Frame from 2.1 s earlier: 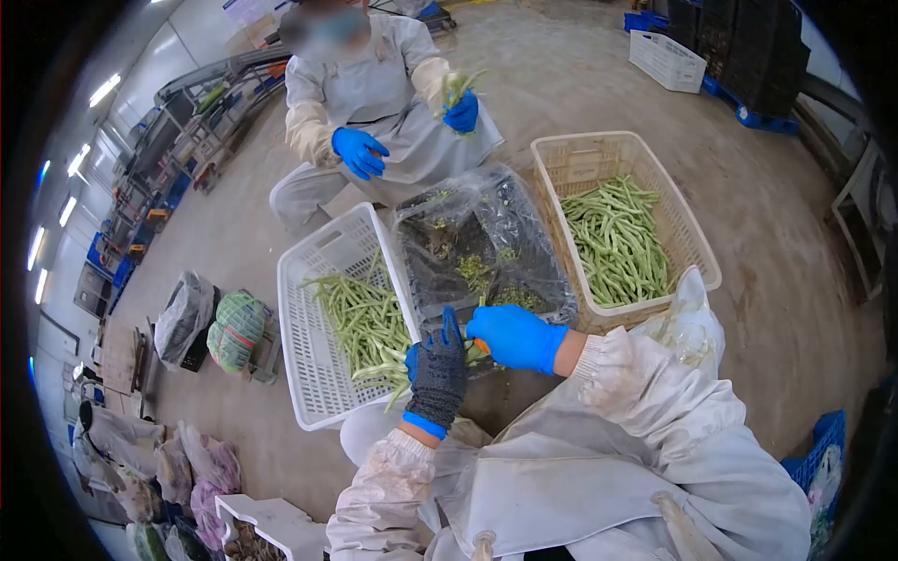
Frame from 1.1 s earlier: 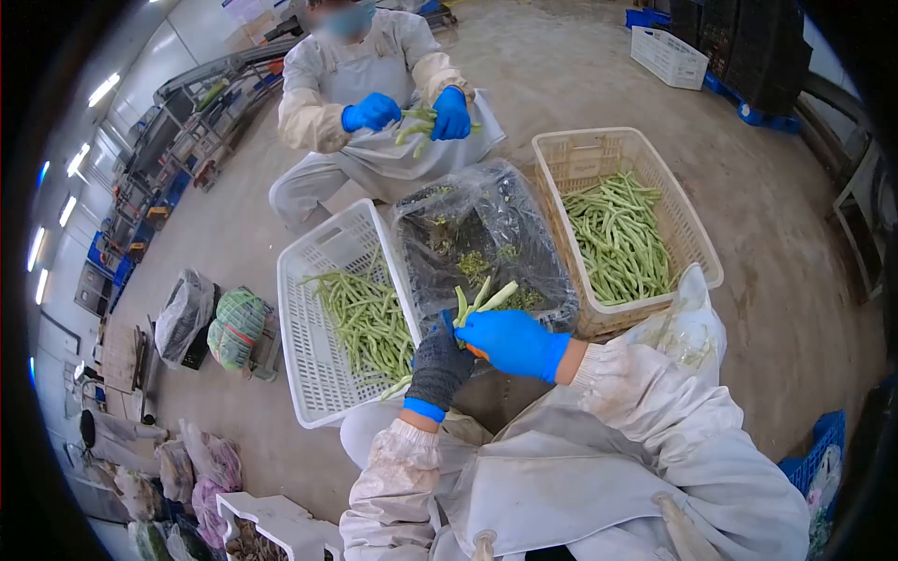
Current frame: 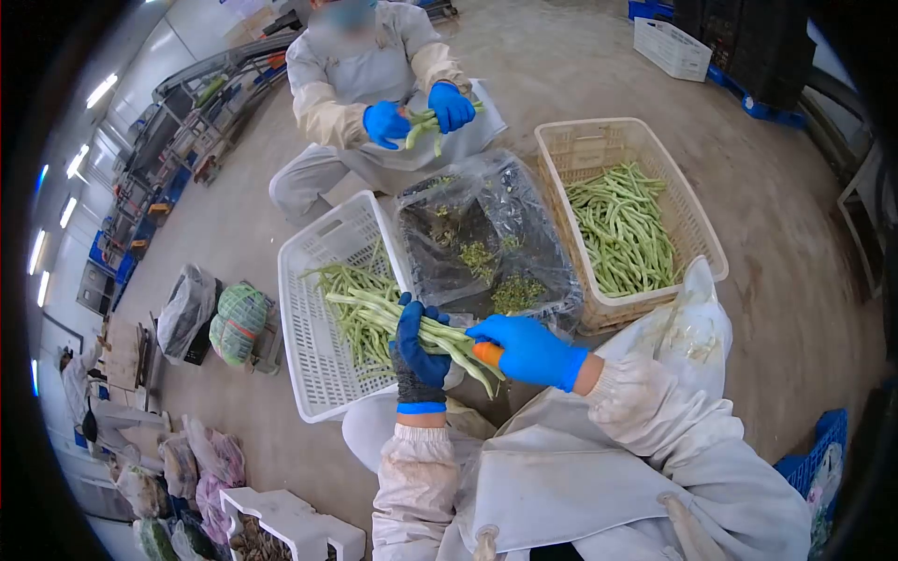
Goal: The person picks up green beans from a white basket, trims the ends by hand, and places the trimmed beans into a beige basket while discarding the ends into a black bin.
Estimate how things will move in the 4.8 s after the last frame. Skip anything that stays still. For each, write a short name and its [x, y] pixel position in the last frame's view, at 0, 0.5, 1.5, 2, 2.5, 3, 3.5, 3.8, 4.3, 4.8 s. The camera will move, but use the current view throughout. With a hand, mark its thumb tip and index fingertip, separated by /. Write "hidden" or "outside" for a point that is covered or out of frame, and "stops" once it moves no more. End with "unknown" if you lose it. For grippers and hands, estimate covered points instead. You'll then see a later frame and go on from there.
bunch of green beans: [421, 330] [435, 341] [387, 340] [404, 345] [390, 342] [379, 341] [396, 342] [345, 347] [365, 340] [343, 349]
small orange-handled knife: [488, 353] [511, 265] [542, 304] [468, 356] [510, 308] [473, 359] [488, 327] [570, 278] [453, 337] [576, 260]
left hand: [415, 310]/[413, 295] [442, 327]/[441, 307] [366, 322]/[359, 307] [391, 329]/[388, 315] [375, 326]/[362, 316] [355, 325]/[357, 326] [376, 326]/[372, 326] [329, 334]/[332, 337] [331, 331]/[349, 324] [316, 338]/[326, 335]
right hand: [478, 353]/[469, 340] [513, 270]/[495, 246] [540, 299]/[534, 285] [458, 352]/[446, 339] [498, 311]/[489, 309] [465, 360]/[458, 350] [489, 325]/[481, 314] [555, 282]/[554, 269] [448, 339]/[446, 330] [554, 265]/[549, 261]

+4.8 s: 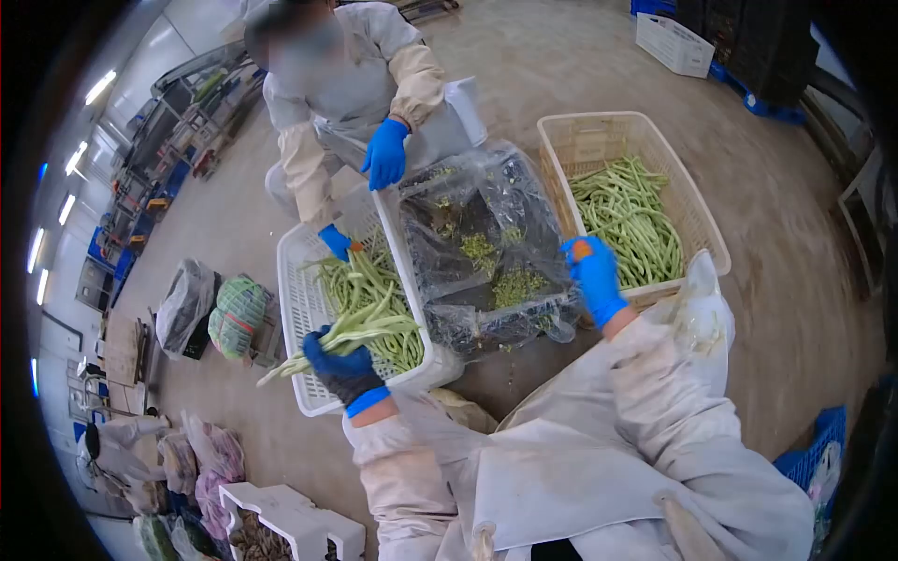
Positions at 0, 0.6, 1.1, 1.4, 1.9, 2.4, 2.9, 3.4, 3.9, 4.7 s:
bunch of green beans: [344, 341] [388, 337] [388, 338] [393, 340] [379, 339] [370, 341] [376, 350] [413, 317] [539, 252] hidden
small orange-handled knife: [581, 251] [487, 302] [497, 296] [475, 330] [531, 267] [473, 341] [495, 346] [489, 345] [598, 245] [692, 196]
left hand: [317, 330]/[326, 326] [339, 317]/[354, 304] [332, 320]/[352, 299] [341, 321]/[361, 301] [325, 329]/[337, 313] [317, 335]/[330, 307] [316, 342]/[325, 311] [378, 297]/[391, 271] [521, 231]/[528, 212] [482, 187]/[498, 179]
right hand: [559, 256]/[553, 252] [483, 306]/[464, 297] [492, 292]/[474, 274] [462, 331]/[444, 321] [517, 276]/[508, 265] [465, 339]/[459, 331] [491, 328]/[481, 323] [481, 336]/[449, 286] [598, 245]/[575, 222] [687, 190]/[686, 177]

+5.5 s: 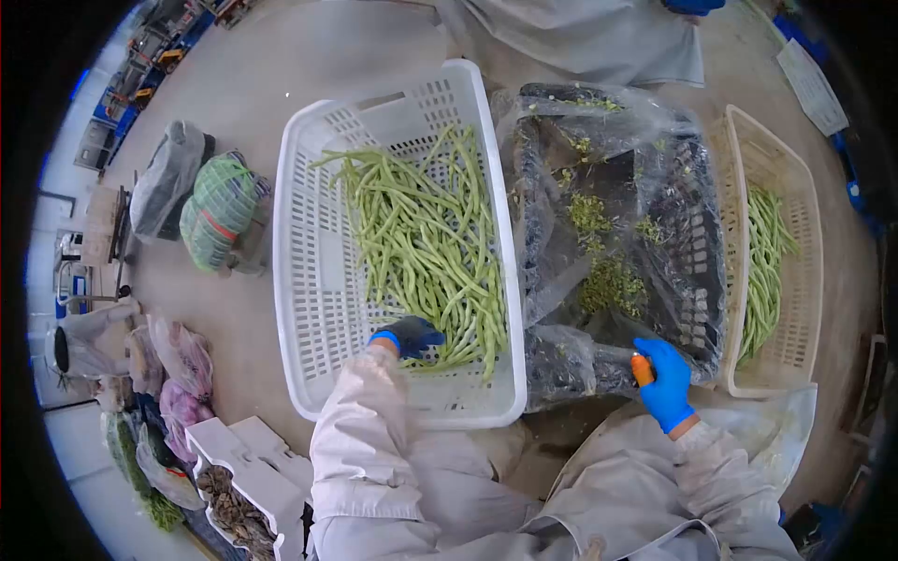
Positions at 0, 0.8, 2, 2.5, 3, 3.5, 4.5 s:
bunch of green beans: hidden [458, 307] [378, 318] [680, 377] [639, 355] [653, 352] [656, 488]
small orange-handled knife: [641, 369] [638, 370] [638, 372] [726, 372] [691, 391] [700, 384] [706, 493]
left hand: [435, 348]/[434, 342] [491, 316]/[467, 301] [403, 345]/[399, 324] [685, 383]/[691, 345] [649, 352]/[645, 322] [664, 381]/[654, 352] [651, 511]/[652, 489]
right hand: [638, 360]/[640, 343] [634, 362]/[634, 349] [644, 373]/[642, 363] [727, 372]/[717, 355] [698, 395]/[686, 379] [702, 380]/[701, 365] [710, 489]/[704, 480]

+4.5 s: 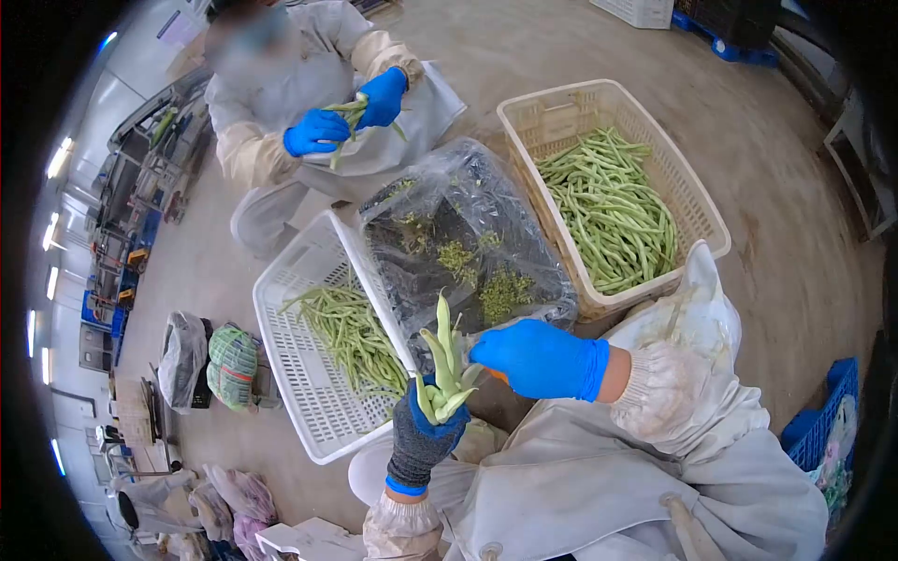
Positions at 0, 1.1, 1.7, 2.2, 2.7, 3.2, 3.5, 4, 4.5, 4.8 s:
bunch of green beans: [445, 381] [441, 415] [443, 411] [440, 415] [442, 408] [445, 401] [442, 396] [451, 397] [439, 389] [426, 387]
small orange-handled knife: [495, 373] hidden [479, 315] [505, 261] [462, 380] [482, 331] [493, 305] [460, 343] [482, 295] [494, 279]
left hand: [465, 403]/[441, 382] [466, 439]/[461, 409] [465, 445]/[468, 411] [464, 446]/[467, 412] [463, 429]/[468, 397] [464, 421]/[466, 389] [461, 420]/[460, 388] [471, 419]/[466, 379] [455, 414]/[434, 373] [441, 414]/[422, 374]
right hand: [497, 369]/[475, 362] [483, 355]/[464, 351] [467, 314]/[439, 294] [492, 265]/[485, 254] [455, 381]/[430, 368] [467, 367]/[462, 363] [486, 297]/[470, 281] [458, 340]/[441, 335] [477, 294]/[437, 285] [494, 292]/[468, 289]

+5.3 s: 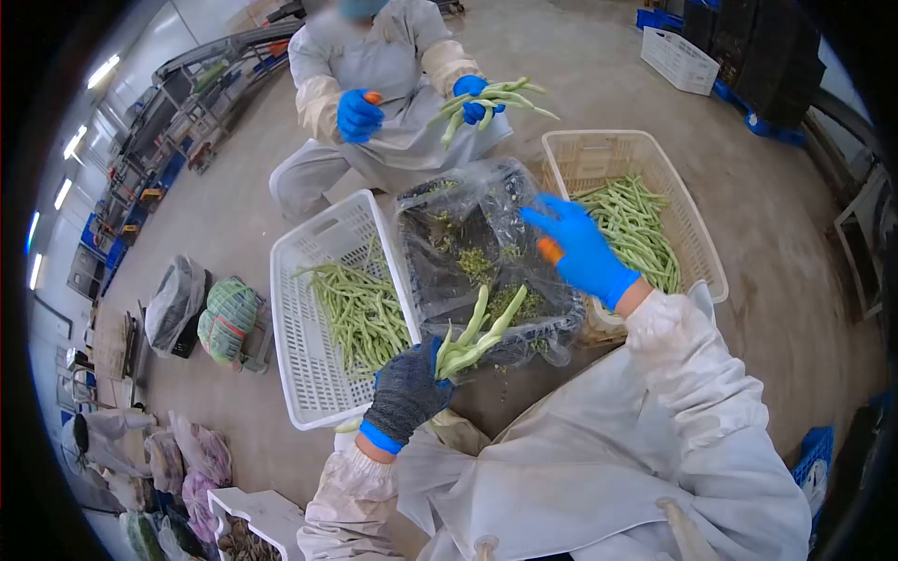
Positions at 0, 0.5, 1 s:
small orange-handled knife: [550, 250] [526, 290] [499, 332]
right hand: [547, 244]/[532, 220] [493, 345]/[467, 340] [500, 322]/[489, 311]

